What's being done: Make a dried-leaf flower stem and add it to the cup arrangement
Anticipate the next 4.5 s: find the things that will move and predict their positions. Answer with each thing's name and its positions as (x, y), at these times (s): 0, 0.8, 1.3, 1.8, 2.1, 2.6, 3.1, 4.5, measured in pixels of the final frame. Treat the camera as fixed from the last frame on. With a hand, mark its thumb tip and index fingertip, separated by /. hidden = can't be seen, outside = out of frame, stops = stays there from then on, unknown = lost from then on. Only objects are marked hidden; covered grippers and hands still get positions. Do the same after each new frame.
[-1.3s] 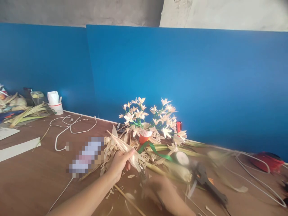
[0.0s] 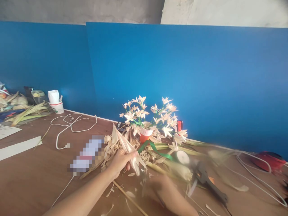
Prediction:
left hand: (138, 152)/(134, 162) (136, 152)/(132, 159) (138, 153)/(135, 158) (137, 153)/(134, 158) (137, 153)/(134, 159) (136, 151)/(135, 158) (136, 150)/(135, 156) (136, 150)/(134, 158)
right hand: (145, 192)/(146, 198) (146, 188)/(146, 199) (144, 194)/(147, 200) (145, 194)/(147, 198) (152, 193)/(149, 198) (150, 190)/(147, 197) (148, 188)/(147, 193) (145, 187)/(145, 192)

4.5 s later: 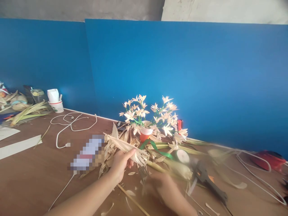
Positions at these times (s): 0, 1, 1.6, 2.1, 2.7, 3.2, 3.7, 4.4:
left hand: (136, 149)/(134, 157) (137, 153)/(133, 158) (137, 155)/(133, 159) (137, 155)/(134, 159) (132, 146)/(129, 154) (133, 147)/(131, 157) (133, 147)/(129, 156) (137, 150)/(132, 160)
right hand: (146, 186)/(145, 190) (145, 182)/(146, 197) (148, 181)/(147, 199) (144, 185)/(146, 198) (145, 185)/(146, 196) (148, 188)/(150, 196) (145, 187)/(147, 197) (145, 182)/(145, 195)

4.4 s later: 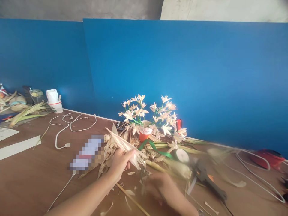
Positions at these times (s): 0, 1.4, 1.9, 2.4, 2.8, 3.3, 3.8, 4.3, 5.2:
left hand: (136, 150)/(131, 159) (139, 152)/(138, 158) (134, 147)/(134, 154) (136, 148)/(134, 155) (139, 154)/(136, 160) (139, 154)/(137, 159) (139, 155)/(134, 159) (139, 154)/(133, 156) (139, 154)/(135, 157)
right hand: (145, 182)/(145, 194) (145, 183)/(145, 189) (143, 184)/(146, 194) (143, 181)/(146, 194) (144, 180)/(148, 193) (144, 179)/(147, 192) (143, 180)/(145, 194) (145, 180)/(148, 195) (143, 181)/(149, 194)

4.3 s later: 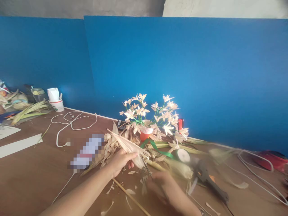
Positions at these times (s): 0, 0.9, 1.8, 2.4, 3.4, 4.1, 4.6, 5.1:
right hand: (145, 180)/(148, 195) (143, 180)/(149, 193) (144, 181)/(146, 198) (145, 179)/(145, 198) (145, 190)/(146, 198) (146, 192)/(150, 197) (146, 191)/(147, 195) (148, 190)/(147, 196)

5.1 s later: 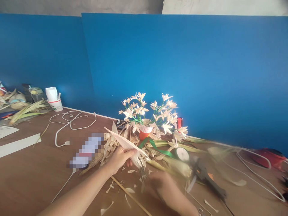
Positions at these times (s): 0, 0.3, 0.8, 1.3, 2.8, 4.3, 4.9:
scissors: (144, 175) (145, 175) (145, 172) (145, 172) (148, 170) (145, 172) (146, 172)
right hand: (147, 189)/(147, 194) (149, 187)/(148, 193) (150, 183)/(147, 187) (150, 183)/(145, 183) (152, 179)/(146, 180) (144, 179)/(145, 189) (144, 177)/(147, 189)

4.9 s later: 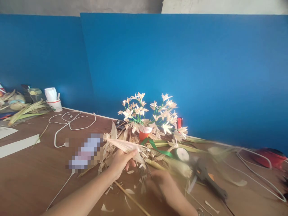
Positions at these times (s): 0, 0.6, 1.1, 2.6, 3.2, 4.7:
left hand: (138, 150)/(137, 150) (138, 154)/(138, 153) (138, 154)/(138, 153) (137, 158)/(135, 159) (137, 159)/(134, 162) (137, 153)/(135, 156)
right hand: (144, 178)/(147, 190) (148, 181)/(148, 186) (146, 182)/(147, 188) (146, 187)/(153, 197) (153, 192)/(157, 198) (147, 189)/(152, 202)

